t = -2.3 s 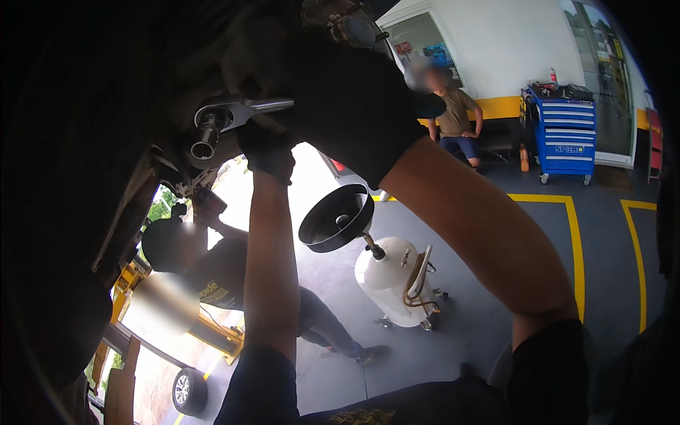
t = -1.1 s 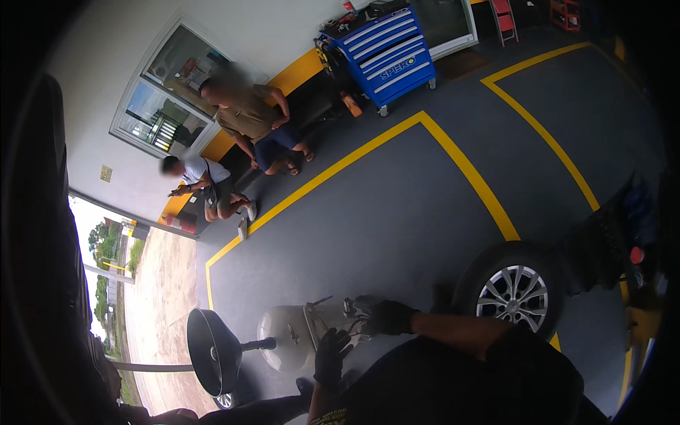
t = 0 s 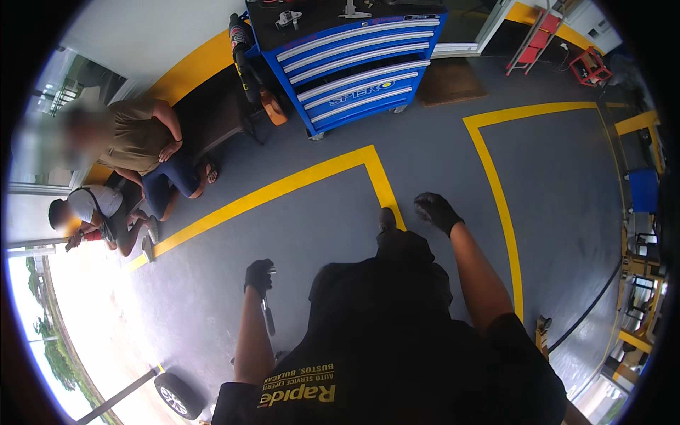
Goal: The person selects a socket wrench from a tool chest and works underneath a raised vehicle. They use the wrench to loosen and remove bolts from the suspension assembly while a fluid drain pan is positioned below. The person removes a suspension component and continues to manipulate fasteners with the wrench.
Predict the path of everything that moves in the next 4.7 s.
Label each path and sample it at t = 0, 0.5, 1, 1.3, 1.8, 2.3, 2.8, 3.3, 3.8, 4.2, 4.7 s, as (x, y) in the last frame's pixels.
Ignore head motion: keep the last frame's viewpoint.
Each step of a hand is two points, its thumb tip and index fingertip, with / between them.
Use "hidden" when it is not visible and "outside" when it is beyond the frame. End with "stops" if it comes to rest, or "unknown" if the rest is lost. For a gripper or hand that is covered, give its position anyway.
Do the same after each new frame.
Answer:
ratchet socket wrench with black grip: (266, 305) (304, 263) (353, 210) (367, 275) (382, 356) (390, 403) outside outside outside outside outside
long blue-handled screwdriver: hidden hidden (393, 95) (398, 105) (395, 148) (305, 289) outside outside outside stops
blue tool chest drawer: (361, 95) (366, 91) (382, 132) (385, 139) (357, 101) stops
left hand: (271, 263)/(272, 268) (310, 288)/(314, 295) (348, 173)/(348, 173) (360, 150)/(361, 157) (354, 158)/(352, 157) (365, 421)/(366, 415) (408, 400)/(408, 397) outside outside outside outside
right hand: (416, 205)/(414, 202) (377, 75)/(379, 66) (391, 95)/(399, 90) (401, 116)/(408, 103) (412, 157)/(417, 155) (314, 287)/(314, 276) outside outside outside stops

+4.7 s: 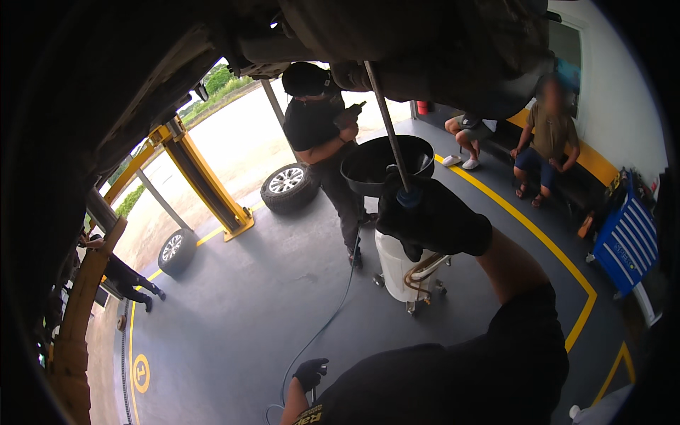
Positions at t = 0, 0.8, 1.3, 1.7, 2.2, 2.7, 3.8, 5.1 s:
ratchet socket wrench with black grip: (314, 393) (357, 162) (356, 156) (353, 161) (354, 167) (348, 171) (248, 185) hidden
long blue-handled screwdriver: (402, 170) (412, 172) (424, 168) (432, 164) (434, 133) (530, 120) outside hidden
dark brake caliper: (345, 30) (347, 13) (330, 11) (319, 7) outside (310, 12) (256, 3) hidden
left hand: (318, 375)/(328, 361) (371, 126)/(370, 71) (367, 97)/(350, 52) (351, 90)/(342, 60) (347, 99)/(344, 67) (332, 116)/(325, 80) (267, 92)/(270, 78) outside
right hand: (380, 229)/(382, 217) (378, 207)/(391, 188) (402, 236)/(407, 199) (420, 222)/(424, 197) (448, 190)/(447, 157) (498, 202)/(530, 149) (419, 34)/(483, 19) unknown

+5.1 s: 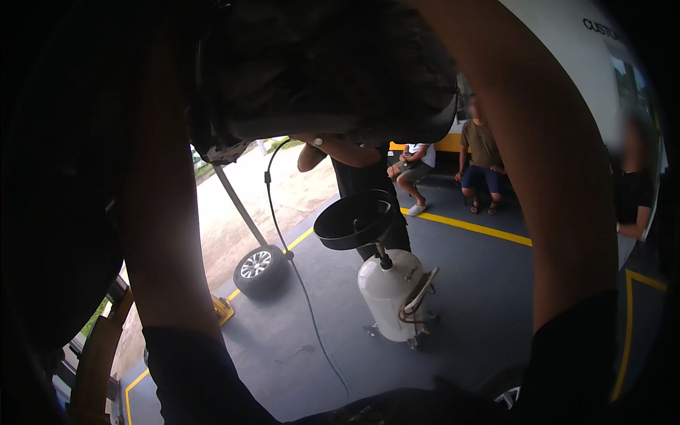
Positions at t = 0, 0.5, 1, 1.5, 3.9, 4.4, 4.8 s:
ratchet socket wrench with black grip: hidden (194, 155) (342, 174) (329, 171) (341, 177) (278, 173) (323, 194)
left hand: (194, 40)/(194, 37) (194, 56)/(195, 45) (335, 97)/(337, 80) (342, 104)/(346, 85) (346, 109)/(346, 77) (230, 71)/(239, 56) (322, 113)/(308, 83)
right hand: outside outside outside outside outside outside (336, 17)/outside

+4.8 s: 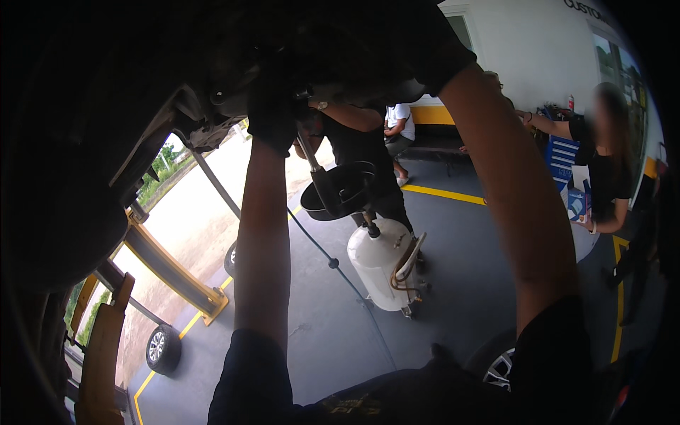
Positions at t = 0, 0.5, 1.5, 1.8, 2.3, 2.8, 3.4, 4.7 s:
ratchet socket wrench with black grip: (311, 157) (322, 152) (307, 112) (323, 152) (313, 146) (282, 213) (239, 377) outside
long blue-handled screwdriver: hidden (350, 150) (365, 140) (370, 136) (364, 44) hidden hidden hidden
dark curved brake pad: hidden hidden hidden hidden hidden (288, 117) (153, 315) hidden
left hand: (307, 85)/(293, 60) (319, 96)/(315, 74) (321, 68)/(325, 58) (322, 71)/(328, 60) (314, 71)/(320, 65) (292, 144)/(296, 139) (169, 344)/(169, 306) outside
right hand: (323, 1)/outside (340, 200)/(341, 182) (337, 150)/(340, 129) (356, 170)/(352, 131) (315, 76)/(339, 28) (330, 64)/(334, 22) (364, 108)/(365, 85) unknown

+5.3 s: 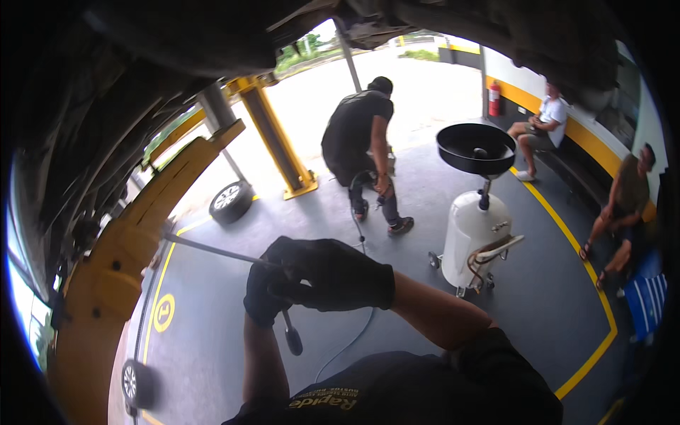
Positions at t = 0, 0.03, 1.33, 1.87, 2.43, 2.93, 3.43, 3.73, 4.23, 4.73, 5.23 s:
ratchet socket wrench with black grip: (288, 321) (299, 316) (485, 93) (473, 82) (484, 81) (488, 87) (478, 85) (472, 84) (500, 85) (482, 83) (502, 126)
long blue-handled screwdriver: (260, 262) (294, 259) (528, 130) (525, 105) (521, 103) (535, 99) (540, 61) (537, 58) (611, 68) hidden hidden
left hand: (299, 271)/(298, 251) (315, 265)/(316, 249) (506, 15)/(501, 14) (535, 17)/(522, 4) (543, 23)/(525, 9) (536, 26)/(522, 17) (523, 17)/(515, 10) (516, 18)/(507, 7) (540, 14)/(533, 8) (525, 13)/(515, 6) (545, 63)/(551, 55)
right hand: (272, 290)/(267, 261) (306, 288)/(301, 261) (508, 173)/(516, 148) (493, 127)/(497, 103) (512, 113)/(497, 104) (527, 116)/(510, 112) (525, 80)/(508, 75) (519, 75)/(507, 69) (575, 76)/(599, 68) unknown

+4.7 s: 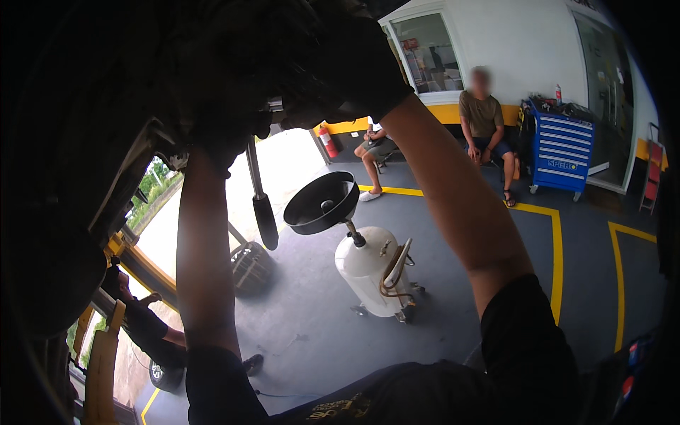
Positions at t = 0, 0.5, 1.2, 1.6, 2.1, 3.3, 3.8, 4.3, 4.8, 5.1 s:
ratchet socket wrench with black grip: (256, 178) (285, 207) (327, 352) outside outside outside (383, 365) (405, 263) (409, 214) (398, 181)
long blue-handled screwdriver: (365, 41) (382, 18) (389, 224) (211, 364) hidden (324, 385) (477, 357) (485, 326) (464, 229) (452, 188)
dark curved brake pad: hidden (328, 51) (360, 260) outside hidden hidden hidden hidden hidden hidden
left hand: (261, 83)/(256, 81) (294, 119)/(298, 105) (328, 295)/(330, 295) outside/(312, 421) outside outside/(324, 423) (373, 320)/(378, 329) (404, 228)/(409, 232) (404, 191)/(404, 193) (383, 167)/(385, 167)
right hand: (291, 47)/(315, 19) (333, 4)/(340, 8) (359, 269)/(347, 249) outside/(185, 424) unknown

